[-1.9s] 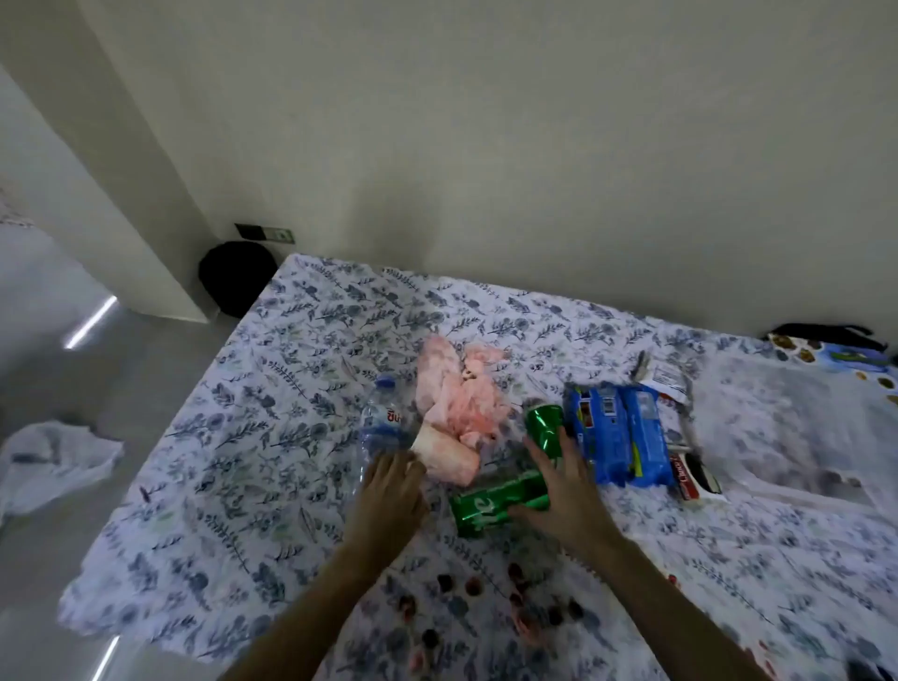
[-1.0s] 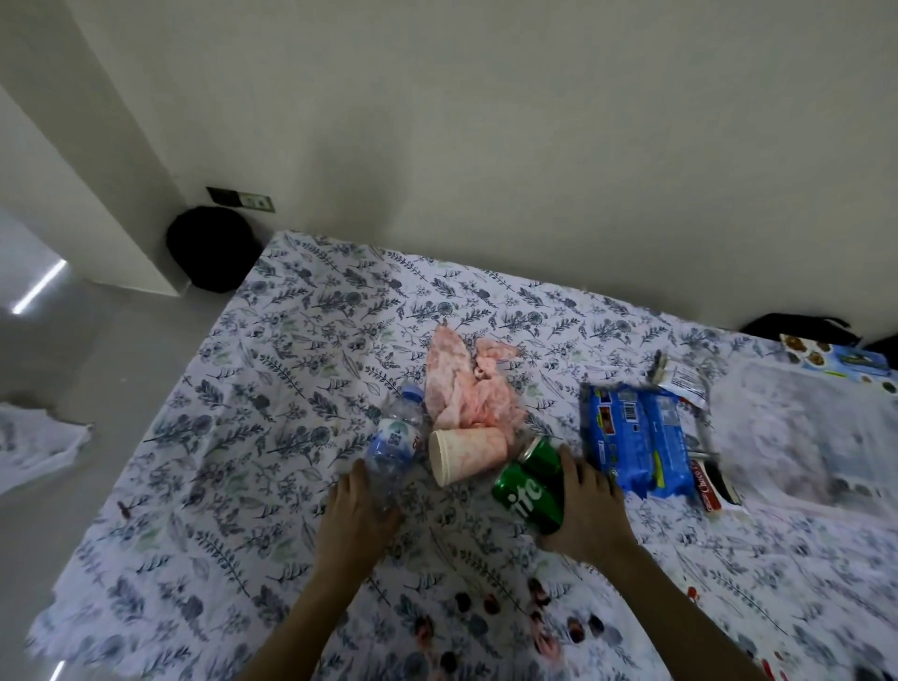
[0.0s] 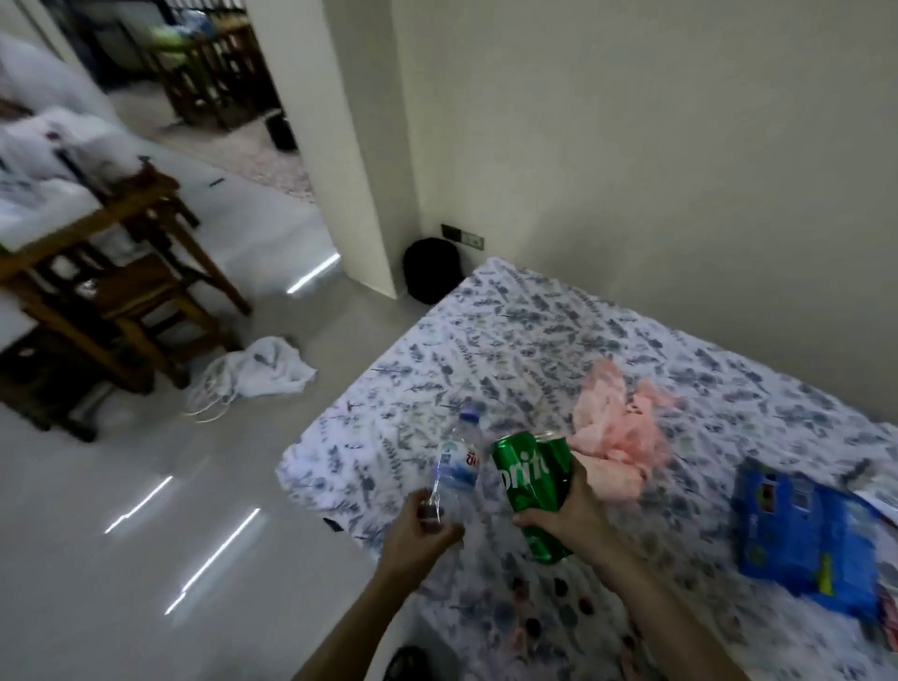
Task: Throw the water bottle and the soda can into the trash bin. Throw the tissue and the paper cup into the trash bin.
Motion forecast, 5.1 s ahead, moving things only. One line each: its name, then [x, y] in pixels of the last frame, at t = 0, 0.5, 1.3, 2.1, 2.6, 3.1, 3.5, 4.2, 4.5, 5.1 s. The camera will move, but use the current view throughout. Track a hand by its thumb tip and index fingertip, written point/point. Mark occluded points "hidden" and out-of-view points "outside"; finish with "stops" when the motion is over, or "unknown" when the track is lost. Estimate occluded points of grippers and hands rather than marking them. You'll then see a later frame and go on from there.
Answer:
clear plastic water bottle: [455, 470] [230, 453] [242, 393] [315, 448] hidden hidden hidden hidden hidden hidden
pair of green Sprite cans: [535, 486] [332, 442] [271, 393] [331, 439] hidden hidden hidden hidden hidden hidden
left hand: [457, 522]/[431, 492] [239, 488]/[227, 475] [253, 399]/[244, 408] [309, 446]/[309, 450] [280, 375]/[280, 376] [395, 396]/[385, 401] [487, 490]/[481, 499] [521, 475]/[520, 483] [524, 471]/[526, 478] [537, 449]/[539, 453]
right hand: [499, 516]/[553, 454] [302, 467]/[360, 416] [248, 399]/[293, 387] [330, 441]/[358, 432] [305, 364]/[321, 363] [422, 443]/[444, 442] [550, 581]/[564, 581] [606, 601]/[621, 600] [613, 595]/[630, 593] [643, 529]/[648, 523]

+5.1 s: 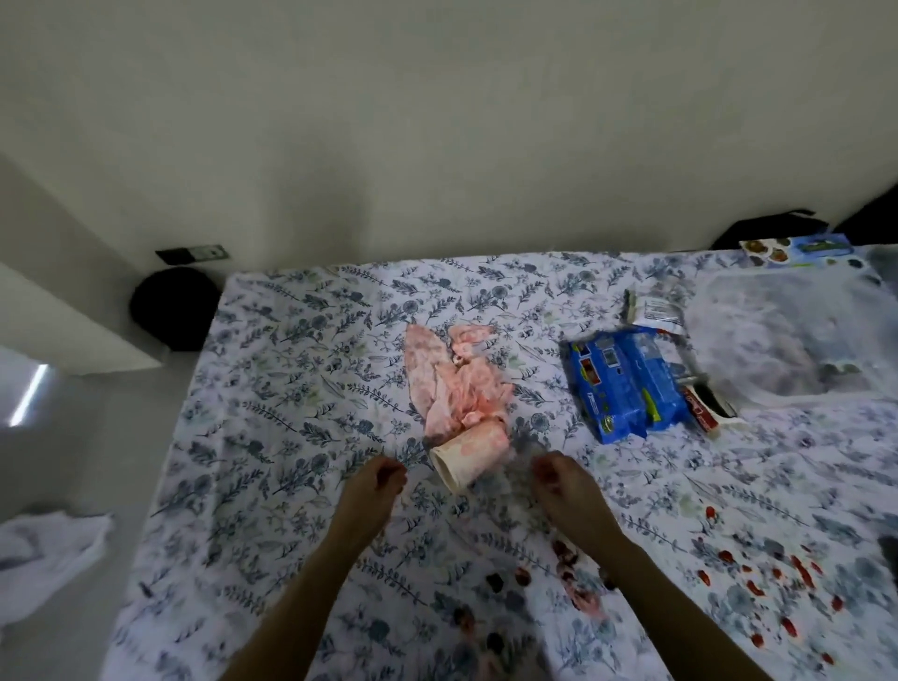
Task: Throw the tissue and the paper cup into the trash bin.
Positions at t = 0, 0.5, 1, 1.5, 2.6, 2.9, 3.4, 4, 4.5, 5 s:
crumpled pink tissue: [455, 381] [455, 381] [459, 384] [454, 413] [428, 483] [394, 493] outside outside outside [169, 601]
stained paper cup: [469, 454] [467, 453] [539, 457] [537, 436] [531, 469] [490, 463] [190, 633] outside [81, 627] [151, 582]
left hand: [400, 473]/[404, 474] [407, 470]/[413, 468] [458, 383]/[418, 360] [464, 445]/[466, 419] [443, 494]/[434, 472] [403, 488]/[407, 488] outside outside outside [125, 622]/[138, 617]
right hand: [528, 478]/[528, 467] [449, 459]/[500, 397] [517, 476]/[556, 407] [504, 435]/[547, 397] [531, 501]/[542, 448] [475, 499]/[491, 448] outside/[177, 631] outside [10, 670]/[70, 615] [156, 573]/[183, 538]

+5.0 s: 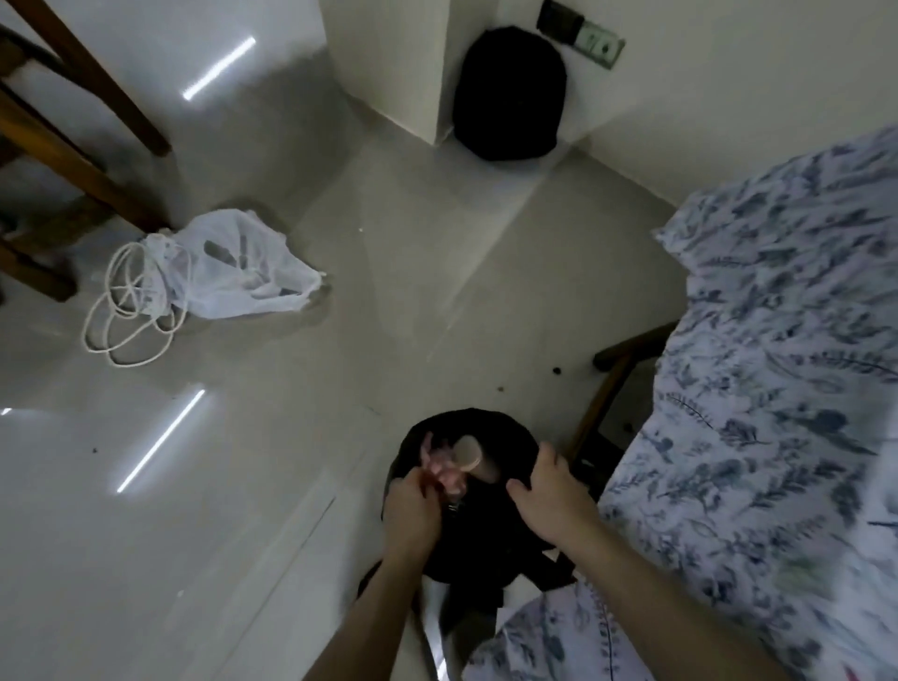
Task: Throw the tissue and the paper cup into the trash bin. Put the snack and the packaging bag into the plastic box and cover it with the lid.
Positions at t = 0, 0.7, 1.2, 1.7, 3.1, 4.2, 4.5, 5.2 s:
left hand: [431, 487]/[438, 487] outside unknown
right hand: [513, 466]/[545, 435] outside unknown

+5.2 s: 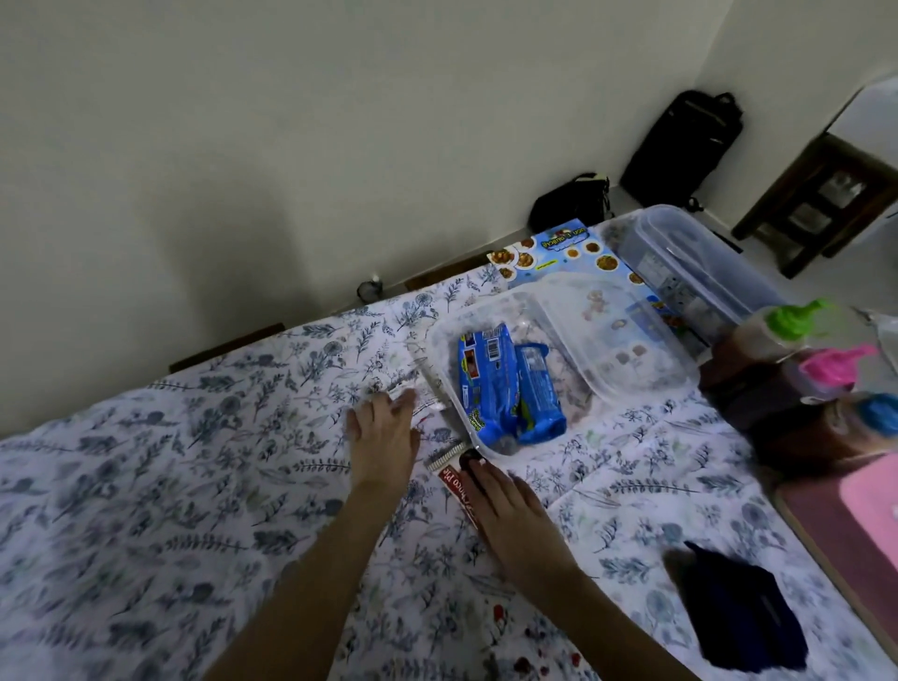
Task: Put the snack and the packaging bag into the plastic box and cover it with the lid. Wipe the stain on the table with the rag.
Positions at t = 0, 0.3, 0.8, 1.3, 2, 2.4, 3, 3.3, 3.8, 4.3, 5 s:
white printed packet: [410, 403] [407, 433] [487, 351] [513, 378] [495, 372] stops
red and white snack packet: [460, 479] [452, 490] [509, 385] [517, 413] [514, 401] stops
translucent plastic lid: [615, 338] [615, 338] [615, 338] [615, 338] [552, 339] [528, 362] [511, 365] [510, 365] [506, 355] stops
dark navy rag: [741, 609] [741, 609] [741, 609] [741, 609] [741, 609] [741, 609] hidden hidden hidden hidden [713, 592]
left hand: [413, 434]/[405, 393] [405, 445]/[398, 425] [494, 365]/[492, 342] [501, 387]/[489, 375] [467, 378]/[449, 368] [471, 385]/[453, 377] [462, 350]/[426, 316] [464, 350]/[427, 317] [499, 376]/[467, 339] [504, 393]/[476, 365] [631, 558]/[629, 536]
right hand: [477, 549]/[463, 479] [479, 527]/[459, 475] [531, 426]/[524, 373] [525, 429]/[530, 402] [535, 408]/[545, 365] [493, 444]/[490, 404] [560, 370]/[592, 338] [557, 373]/[593, 332] [552, 379]/[591, 340] [555, 382]/[594, 346] [704, 621]/[738, 561]

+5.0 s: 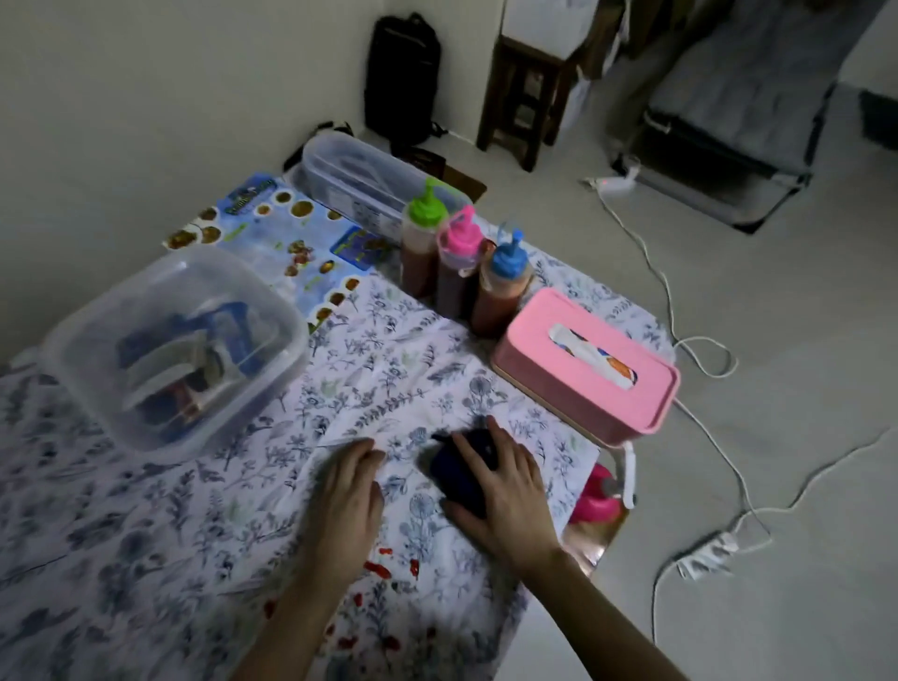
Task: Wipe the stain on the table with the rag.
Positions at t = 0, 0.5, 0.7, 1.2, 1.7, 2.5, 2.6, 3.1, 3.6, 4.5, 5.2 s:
dark navy rag: [466, 466] [458, 478] [360, 560] outside outside outside outside outside outside outside outside
left hand: [378, 482]/[383, 460] [332, 508]/[340, 470] [185, 650]/[189, 598] outside outside outside outside outside outside outside outside
right hand: [446, 499]/[460, 434] [451, 501]/[450, 450] [360, 580]/[353, 519] outside outside outside outside outside outside outside outside

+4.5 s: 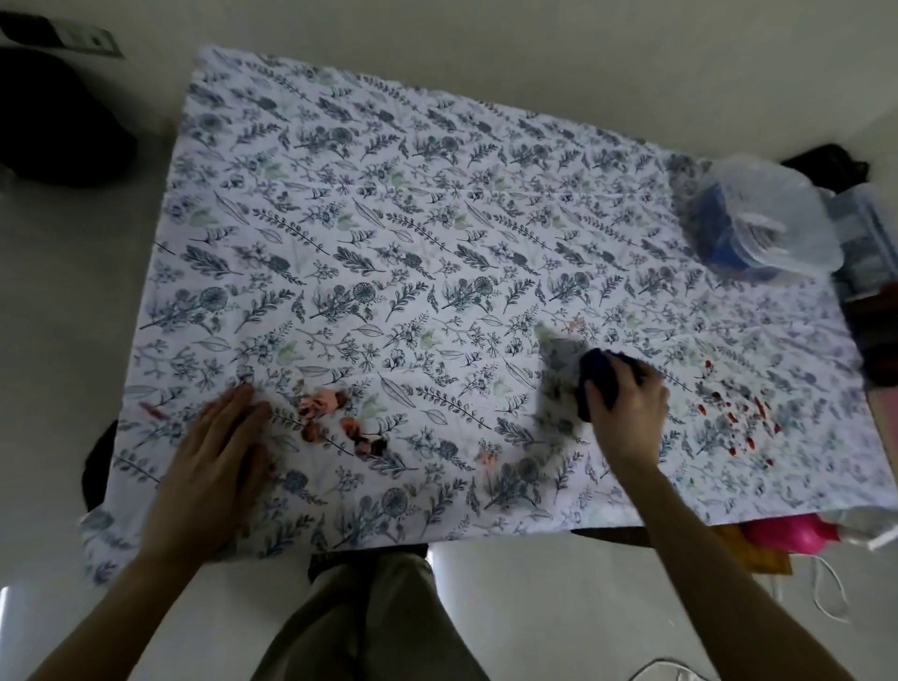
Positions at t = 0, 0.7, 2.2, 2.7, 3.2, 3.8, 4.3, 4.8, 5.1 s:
dark navy rag: [608, 382] [430, 376] [459, 379] [445, 442] [209, 409] [270, 421] [143, 402] [211, 409] [216, 431]
brown and pink food scraps: [340, 423] [340, 423] [340, 423] [340, 423] [184, 429] [158, 436] hidden hidden hidden
left hand: [267, 444]/[256, 409] [274, 443]/[260, 403] [224, 454]/[225, 405] [162, 501]/[147, 444] [106, 485]/[96, 438] [98, 535]/[83, 481] [92, 530]/[122, 521] [135, 512]/[73, 459] [134, 514]/[85, 453]
right hand: [598, 392]/[617, 366] [418, 386]/[432, 348] [462, 399]/[473, 361] [420, 451]/[459, 434] [187, 425]/[218, 382] [237, 430]/[276, 389] [134, 417]/[134, 366] [183, 427]/[211, 379] [210, 446]/[211, 398]

